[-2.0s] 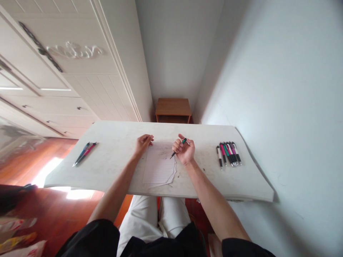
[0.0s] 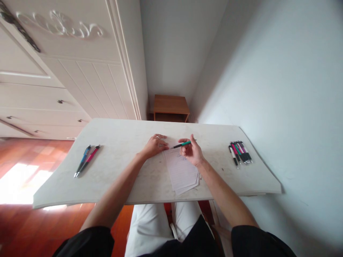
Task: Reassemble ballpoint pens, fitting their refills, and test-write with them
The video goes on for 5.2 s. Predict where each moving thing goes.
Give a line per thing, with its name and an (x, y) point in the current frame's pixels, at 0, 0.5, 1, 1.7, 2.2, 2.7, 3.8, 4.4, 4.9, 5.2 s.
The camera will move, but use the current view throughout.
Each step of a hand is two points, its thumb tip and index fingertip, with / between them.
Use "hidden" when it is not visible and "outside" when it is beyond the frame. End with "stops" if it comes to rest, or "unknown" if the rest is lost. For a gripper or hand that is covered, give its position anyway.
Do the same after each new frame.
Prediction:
green ballpoint pen: (183, 144) (181, 150) (179, 154) (180, 153) (182, 151) (183, 152) (183, 151) (185, 150) (184, 152) (186, 149)
right hand: (189, 135)/(181, 142) (172, 152)/(171, 151) (170, 155)/(169, 157) (171, 155)/(171, 156) (173, 153)/(173, 155) (173, 154)/(173, 156) (174, 153)/(173, 154) (176, 152)/(176, 154) (174, 154)/(174, 156) (176, 151)/(176, 153)

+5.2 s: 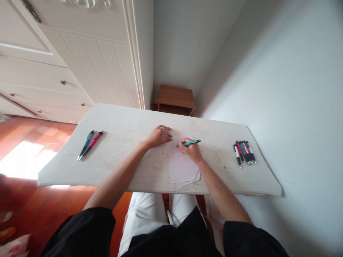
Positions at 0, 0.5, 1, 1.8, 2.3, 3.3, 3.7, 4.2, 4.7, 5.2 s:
green ballpoint pen: (190, 143) (188, 145) (191, 143) (199, 137) (202, 137) (195, 135) (225, 148) (235, 151) stops
right hand: (180, 145)/(180, 146) (179, 147)/(178, 149) (180, 145)/(180, 147) (191, 134)/(189, 136) (214, 129)/(197, 138) (194, 139)/(195, 130) (226, 151)/(223, 149) (237, 153)/(235, 154) (238, 154)/(239, 151) (243, 166)/(243, 161)

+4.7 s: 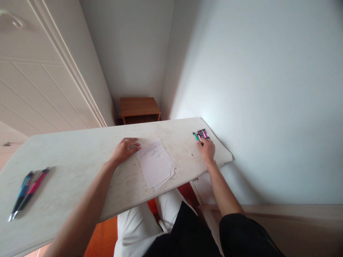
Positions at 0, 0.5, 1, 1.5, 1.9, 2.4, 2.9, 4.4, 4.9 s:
pink pen barrel: (38, 183) (38, 183) (38, 183) (38, 183) (38, 183) (38, 183) hidden (146, 137) (141, 140)
black pen grip section with refill: (23, 205) (23, 205) (23, 205) (23, 205) (23, 205) (23, 205) hidden (155, 146) (155, 141)
left hand: (141, 146)/(140, 146) (141, 146)/(140, 145) (141, 146)/(139, 145) (141, 146)/(139, 145) (141, 146)/(139, 145) (136, 149)/(138, 147) (66, 176)/(72, 170) (152, 140)/(151, 145) (152, 142)/(150, 142)
right hand: (199, 141)/(200, 139) (205, 150)/(204, 146) (205, 146)/(203, 144) (203, 145)/(201, 145) (205, 145)/(203, 146) (201, 147)/(200, 147) (175, 154)/(175, 154) (172, 147)/(171, 149) (158, 139)/(159, 145)

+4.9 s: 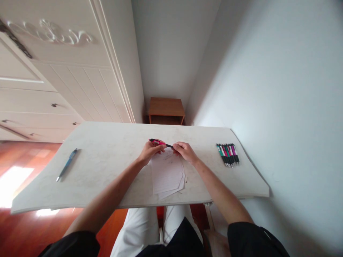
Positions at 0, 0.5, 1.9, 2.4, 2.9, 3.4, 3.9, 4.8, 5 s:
pink pen barrel: (156, 142) (164, 142) stops
black pen grip section with refill: (169, 146) (176, 143) (177, 143) (176, 144) (177, 143) (178, 143) (178, 142) (176, 145) (175, 144)
left hand: (166, 146)/(165, 146) (160, 142)/(159, 143) (158, 141)/(158, 144) (159, 141)/(157, 150) (162, 145)/(161, 143) (161, 145)/(160, 144) (161, 145)/(161, 144) (162, 144)/(161, 144) (160, 142)/(158, 150)
right hand: (173, 144)/(173, 151) (181, 139)/(180, 148) (182, 139)/(181, 147) (182, 139)/(181, 147) (183, 139)/(182, 146) (183, 139)/(182, 146) (183, 139)/(182, 146) (181, 140)/(181, 149) (180, 142)/(180, 147)

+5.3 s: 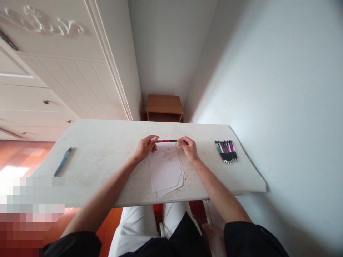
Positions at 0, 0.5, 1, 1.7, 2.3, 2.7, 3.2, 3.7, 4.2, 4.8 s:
black pen grip section with refill: (173, 141) (175, 141) (175, 140) (175, 139) (178, 137) (181, 136) (177, 140) (170, 145) stops
left hand: (157, 138)/(159, 139) (160, 141)/(159, 144) (160, 143)/(159, 138) (155, 137)/(155, 146) (152, 137)/(151, 143) (152, 140)/(152, 142) (157, 146)/(156, 141) (165, 149)/(164, 147) (165, 149)/(165, 147) (165, 150)/(167, 150)
right hand: (178, 139)/(178, 143) (181, 137)/(180, 145) (181, 137)/(180, 144) (180, 138)/(179, 140) (184, 137)/(184, 140) (187, 135)/(187, 139) (183, 137)/(182, 142) (176, 141)/(174, 146) (176, 142)/(174, 149) (175, 143)/(176, 151)

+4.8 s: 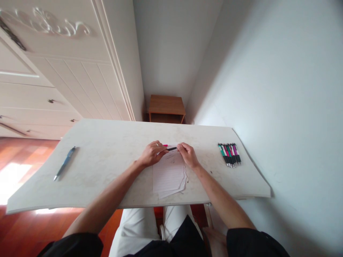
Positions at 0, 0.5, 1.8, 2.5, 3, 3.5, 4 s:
black pen grip section with refill: (172, 148) (170, 147) (171, 147) (171, 146) (170, 148) (170, 158) (170, 161)
left hand: (168, 151)/(170, 151) (165, 147)/(164, 151) (167, 151)/(165, 143) (166, 150)/(165, 144) (166, 150)/(167, 149) (168, 161)/(169, 152) (167, 161)/(168, 154)
right hand: (178, 145)/(179, 152) (175, 148)/(174, 147) (176, 146)/(176, 148) (176, 146)/(177, 148) (177, 146)/(176, 148) (181, 145)/(178, 144) (181, 147)/(176, 145)

